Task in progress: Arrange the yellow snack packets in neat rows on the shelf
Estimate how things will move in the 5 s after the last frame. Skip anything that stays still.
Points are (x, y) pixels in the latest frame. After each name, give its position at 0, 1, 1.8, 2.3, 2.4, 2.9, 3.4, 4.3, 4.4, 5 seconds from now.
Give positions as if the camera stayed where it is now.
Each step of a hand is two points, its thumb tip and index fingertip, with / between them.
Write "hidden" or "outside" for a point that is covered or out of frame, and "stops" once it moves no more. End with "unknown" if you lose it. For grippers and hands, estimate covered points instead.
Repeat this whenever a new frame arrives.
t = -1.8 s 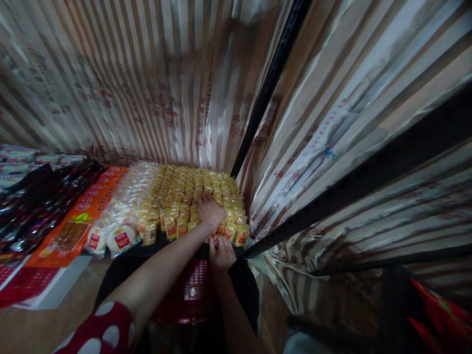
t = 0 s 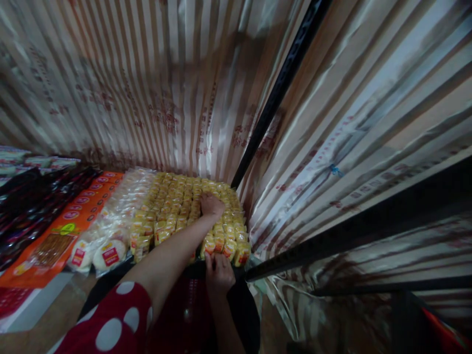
row of yellow snack packets: (195, 208) (195, 208) (195, 208) (195, 208) (195, 208) (191, 221) stops
left hand: (217, 201)/(210, 196) (213, 199)/(211, 192) (211, 189)/(209, 182) (211, 189)/(212, 185) (207, 198)/(209, 191) (185, 275)/(188, 256) (192, 267)/(195, 246) (191, 261)/(188, 239) stops
right hand: (208, 255)/(211, 259) (207, 254)/(210, 260) (208, 254)/(211, 261) (208, 253)/(211, 259) (207, 253)/(210, 260) (206, 254)/(209, 260) (206, 255)/(209, 262) (213, 261)/(211, 265) (215, 264)/(214, 266) (220, 269)/(228, 252)

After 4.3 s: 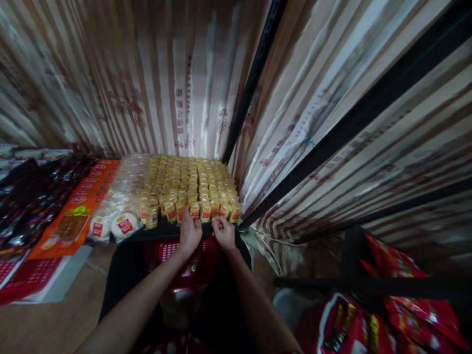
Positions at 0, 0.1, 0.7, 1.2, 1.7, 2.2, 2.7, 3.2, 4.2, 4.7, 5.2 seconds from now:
left hand: (195, 221)/(190, 206) (195, 221)/(191, 205) (196, 221)/(191, 204) (192, 216)/(189, 203) (193, 213)/(191, 201) (188, 203)/(189, 187) (191, 202)/(193, 190) (188, 196)/(189, 184) (194, 197)/(197, 189) (188, 190)/(192, 181) (188, 186)/(192, 179)
right hand: (213, 219)/(212, 223) (215, 221)/(214, 224) (219, 224)/(224, 212) (197, 221)/(193, 212) (195, 213)/(192, 202) (195, 213)/(194, 201) (196, 213)/(192, 202) (190, 213)/(191, 201) stops

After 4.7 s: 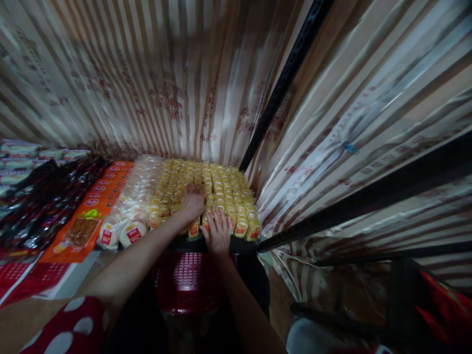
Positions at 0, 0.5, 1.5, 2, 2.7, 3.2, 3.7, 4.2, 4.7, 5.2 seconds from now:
left hand: (201, 200)/(205, 190) (201, 196)/(206, 188) (208, 186)/(208, 189) (206, 188)/(203, 183) (204, 186)/(205, 185) (204, 184)/(206, 181) (207, 182)/(207, 178) (203, 179)/(203, 173) (203, 177)/(205, 173) (205, 174)/(205, 171)

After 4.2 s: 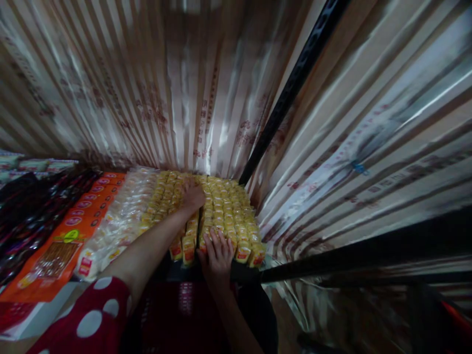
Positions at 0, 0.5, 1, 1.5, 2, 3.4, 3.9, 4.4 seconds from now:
left hand: (199, 194)/(200, 186) (199, 191)/(202, 186) (202, 187)/(202, 184) (205, 182)/(203, 182) (206, 186)/(206, 179) (188, 273)/(190, 250) (190, 272)/(188, 246) (193, 261)/(188, 236)
right hand: (201, 249)/(204, 235) (202, 248)/(204, 236) (202, 248)/(204, 236) (202, 248)/(204, 235) (201, 249)/(204, 236) (204, 253)/(194, 240) (195, 255)/(191, 244) (197, 254)/(192, 244)

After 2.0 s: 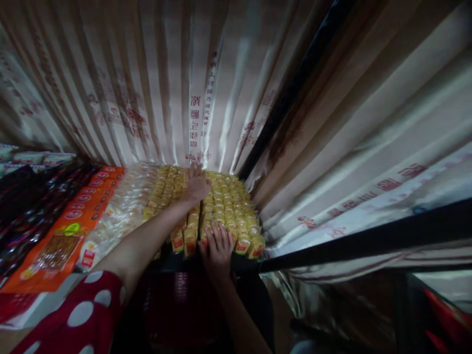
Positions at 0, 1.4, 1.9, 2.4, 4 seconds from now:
left hand: (208, 180)/(207, 174) (190, 265)/(192, 242) (192, 264)/(189, 239) (195, 253)/(190, 229) unknown
right hand: (203, 241)/(206, 229) (205, 245)/(196, 233) (196, 248)/(193, 237) (199, 247)/(194, 237) (204, 247)/(200, 237)

